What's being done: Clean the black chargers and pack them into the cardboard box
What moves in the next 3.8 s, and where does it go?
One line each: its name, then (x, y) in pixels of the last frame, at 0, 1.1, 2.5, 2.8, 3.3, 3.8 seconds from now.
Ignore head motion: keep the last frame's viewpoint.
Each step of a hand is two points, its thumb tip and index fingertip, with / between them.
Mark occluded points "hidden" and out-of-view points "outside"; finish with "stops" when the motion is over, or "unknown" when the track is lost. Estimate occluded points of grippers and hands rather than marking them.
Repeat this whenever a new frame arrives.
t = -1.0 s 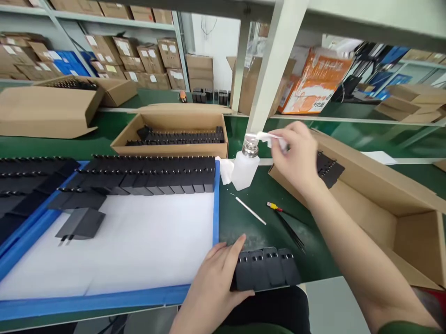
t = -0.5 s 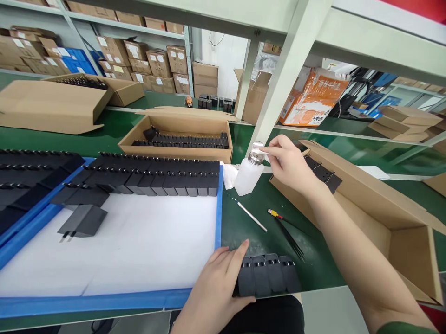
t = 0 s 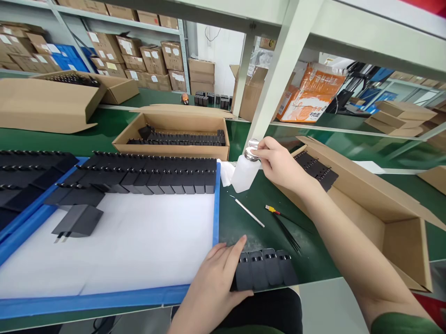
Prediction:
white cleaning wipe: (254, 151) (257, 151) (257, 153) (257, 152) (270, 152) (267, 157)
right hand: (262, 155)/(250, 161) (249, 156)/(249, 153) (251, 158)/(253, 154) (249, 159)/(253, 154) (272, 139)/(266, 144) (278, 165)/(263, 161)

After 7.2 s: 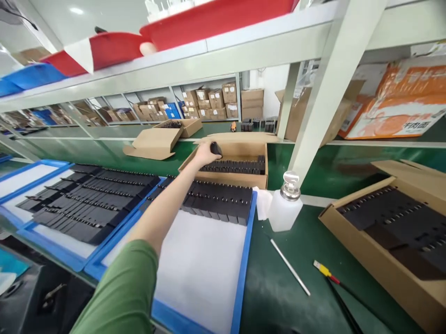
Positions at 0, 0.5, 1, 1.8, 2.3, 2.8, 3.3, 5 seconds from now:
white cleaning wipe: hidden hidden outside outside outside outside (305, 332) outside

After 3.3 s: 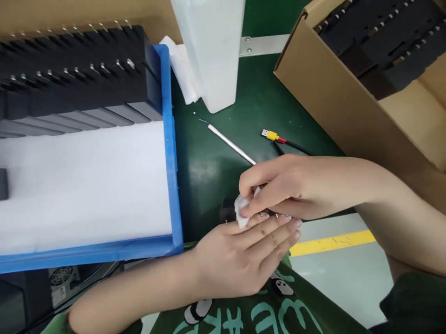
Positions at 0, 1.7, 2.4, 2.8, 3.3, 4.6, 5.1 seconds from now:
white cleaning wipe: (244, 209) (333, 240) (296, 253) (283, 228) (273, 216) (328, 307) (422, 261)
bunch of black chargers: (252, 212) (255, 202) (252, 211) (246, 210) (249, 213) (262, 210) (240, 188)
left hand: (277, 253)/(297, 234) (268, 223)/(264, 201) (274, 241)/(273, 189) (247, 244)/(236, 190) (245, 238)/(245, 193) (274, 251)/(268, 192) (278, 237)/(244, 187)
right hand: (259, 202)/(251, 227) (344, 244)/(341, 247) (311, 259)/(299, 259) (294, 254)/(276, 238) (274, 234)/(260, 210) (356, 326)/(318, 296) outside

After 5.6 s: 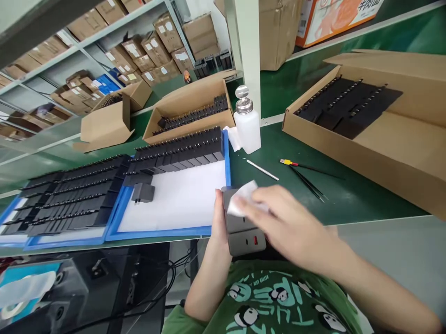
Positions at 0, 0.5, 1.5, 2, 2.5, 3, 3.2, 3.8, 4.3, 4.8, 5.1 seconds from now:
white cleaning wipe: (243, 199) (268, 207) (283, 186) stops
bunch of black chargers: (244, 224) (239, 212) (280, 178) (291, 202) (301, 202) (242, 231) (237, 249) (234, 261) (268, 192) (389, 155) (436, 79)
left hand: (217, 185)/(249, 196) (213, 182)/(246, 194) (286, 173)/(273, 161) (325, 262)/(278, 152) (299, 278)/(268, 156) (191, 324)/(232, 188) unknown
right hand: (256, 207)/(247, 205) (272, 234)/(246, 218) (274, 225)/(277, 152) (380, 147)/(316, 154) (307, 251)/(321, 170) (298, 291)/(307, 238) (297, 297)/(292, 248) (295, 295)/(286, 261) (271, 245)/(275, 193) (341, 182)/outside (384, 120)/outside

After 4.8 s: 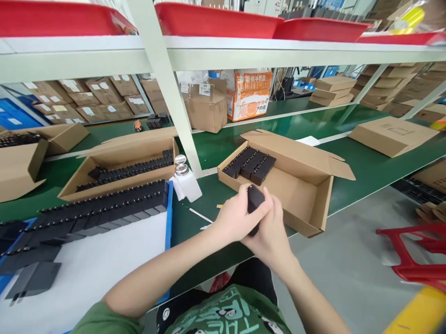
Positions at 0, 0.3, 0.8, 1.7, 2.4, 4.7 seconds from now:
bunch of black chargers: (255, 206) (268, 166) (246, 172) (250, 172) (252, 177) (253, 178)
bunch of black chargers: (31, 269) (31, 269) (31, 269) (31, 269) (31, 269) (22, 271)
left hand: (266, 204)/(253, 187) (280, 179)/(272, 166) (250, 168)/(247, 169) (250, 163)/(246, 162) (246, 178)/(243, 172) (76, 261)/(16, 252)
right hand: (242, 224)/(264, 188) (258, 183)/(274, 156) (248, 171)/(246, 164) (254, 173)/(254, 163) (258, 190)/(257, 182) unknown

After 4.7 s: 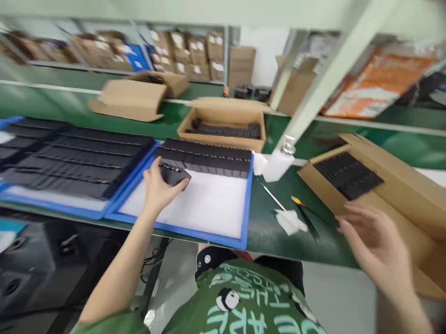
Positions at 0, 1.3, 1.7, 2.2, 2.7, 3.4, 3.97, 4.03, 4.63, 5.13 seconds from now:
white cleaning wipe: (291, 222) (305, 236) (285, 242) (291, 241) (286, 243) (286, 245) (309, 249) (304, 248) (281, 248) (275, 216)
bunch of black chargers: (174, 173) (284, 227) (286, 228) (284, 230) (284, 229) (285, 230) (286, 224) (284, 225) (284, 230) (276, 229)
left hand: (191, 183)/(167, 159) (285, 246)/(284, 218) (277, 234)/(287, 221) (279, 237)/(286, 221) (278, 236)/(286, 222) (280, 233)/(286, 222) (272, 245)/(278, 208) (272, 244)/(278, 211) (278, 235)/(288, 221) (289, 261)/(304, 259)

